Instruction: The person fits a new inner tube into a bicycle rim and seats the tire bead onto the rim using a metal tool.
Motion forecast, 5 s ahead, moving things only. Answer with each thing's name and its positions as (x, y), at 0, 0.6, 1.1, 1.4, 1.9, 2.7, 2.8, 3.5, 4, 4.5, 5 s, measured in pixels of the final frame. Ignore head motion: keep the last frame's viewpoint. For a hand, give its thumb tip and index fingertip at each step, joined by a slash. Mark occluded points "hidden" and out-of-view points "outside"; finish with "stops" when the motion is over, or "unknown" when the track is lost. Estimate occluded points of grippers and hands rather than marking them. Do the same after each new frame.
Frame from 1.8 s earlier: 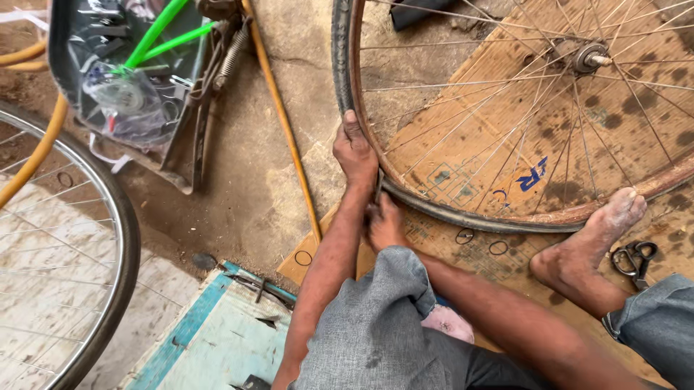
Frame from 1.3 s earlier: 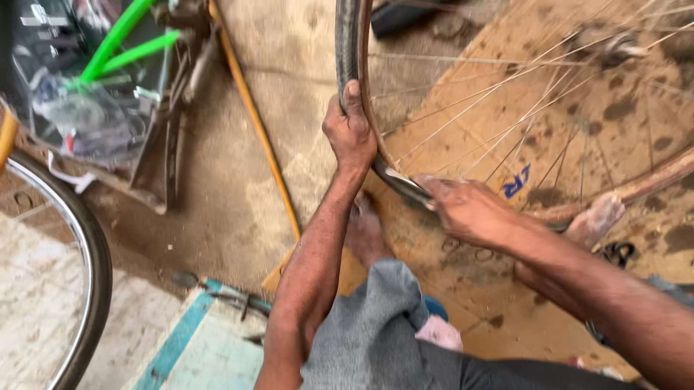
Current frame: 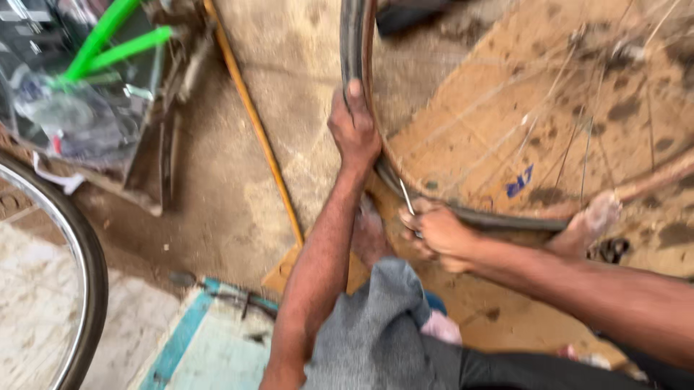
rusty bicycle wheel with tire: (602, 52) (593, 51) (606, 46) (606, 22) (560, 40) (604, 13) (606, 18) (605, 22) (619, 30) outside outside
metal tire lever: (409, 203) (418, 195) (450, 173) (444, 171) (436, 188) (430, 167) (432, 175) (418, 195) (420, 197) (562, 214) (505, 250)
left hand: (354, 90)/(360, 108) (355, 112)/(367, 124) (371, 130)/(352, 120) (426, 195)/(435, 179) (413, 201)/(418, 189) (338, 73)/(351, 92) (338, 76)/(352, 97) (342, 85)/(353, 98) (355, 79)/(362, 92) (341, 47)/(340, 65) (366, 118)/(345, 115)
right hand: (405, 220)/(405, 218) (426, 206)/(419, 192) (470, 192)/(468, 186) (453, 185)/(452, 188) (440, 204)/(444, 208) (449, 173)/(432, 164) (449, 180)/(438, 178) (418, 213)/(410, 212) (417, 216)/(418, 207) (549, 224)/(562, 200) (510, 270)/(504, 259)

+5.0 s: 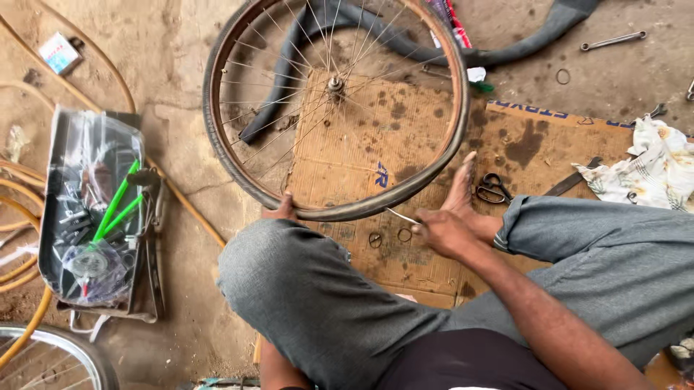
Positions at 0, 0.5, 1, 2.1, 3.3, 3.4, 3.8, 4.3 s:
rusty bicycle wheel with tire: (335, 92) (321, 99) (330, 103) (338, 123) (330, 85) (336, 76) (342, 77) (336, 77)
metal tire lever: (407, 219) (425, 201) (396, 210) (393, 219) (399, 186) stops
left hand: (286, 199)/(278, 206) (257, 192)/(238, 204) (291, 193)/(280, 198) (292, 200)/(289, 201) (272, 170)/(271, 172) (283, 174)/(283, 174) (293, 177)/(284, 175) (282, 172)/(285, 174)
right hand: (418, 229)/(417, 228) (433, 206)/(428, 198) (404, 213)/(399, 209) (392, 221)/(397, 225) (410, 193)/(407, 188) (411, 194)/(410, 193) stops

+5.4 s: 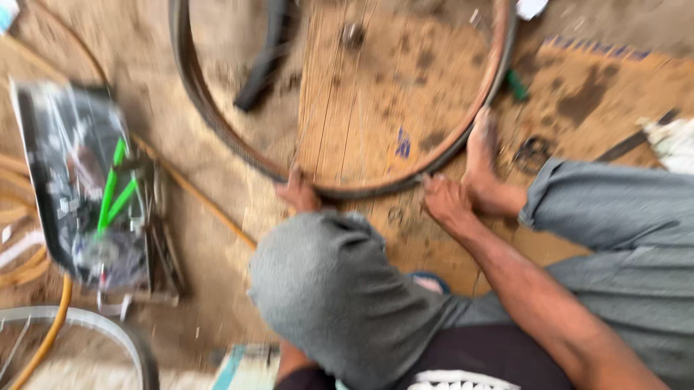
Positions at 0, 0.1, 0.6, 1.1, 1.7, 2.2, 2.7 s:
rusty bicycle wheel with tire: (347, 39) (339, 47) (342, 52) (336, 50) (341, 63) (345, 49) (325, 31)
metal tire lever: (422, 180) (418, 183) (418, 182) (428, 187) (403, 198) (415, 190) (428, 164)
left hand: (296, 165)/(292, 168) (288, 168)/(282, 170) (295, 168)/(296, 174) (263, 162)/(261, 166) (291, 173)/(285, 175) (293, 168)/(283, 166) (256, 152)/(251, 156)
right hand: (430, 188)/(422, 178) (432, 193)/(424, 184) (422, 185)/(427, 191) (439, 191)/(436, 189) (417, 209)/(409, 198) (420, 200)/(420, 194) (443, 163)/(442, 140)

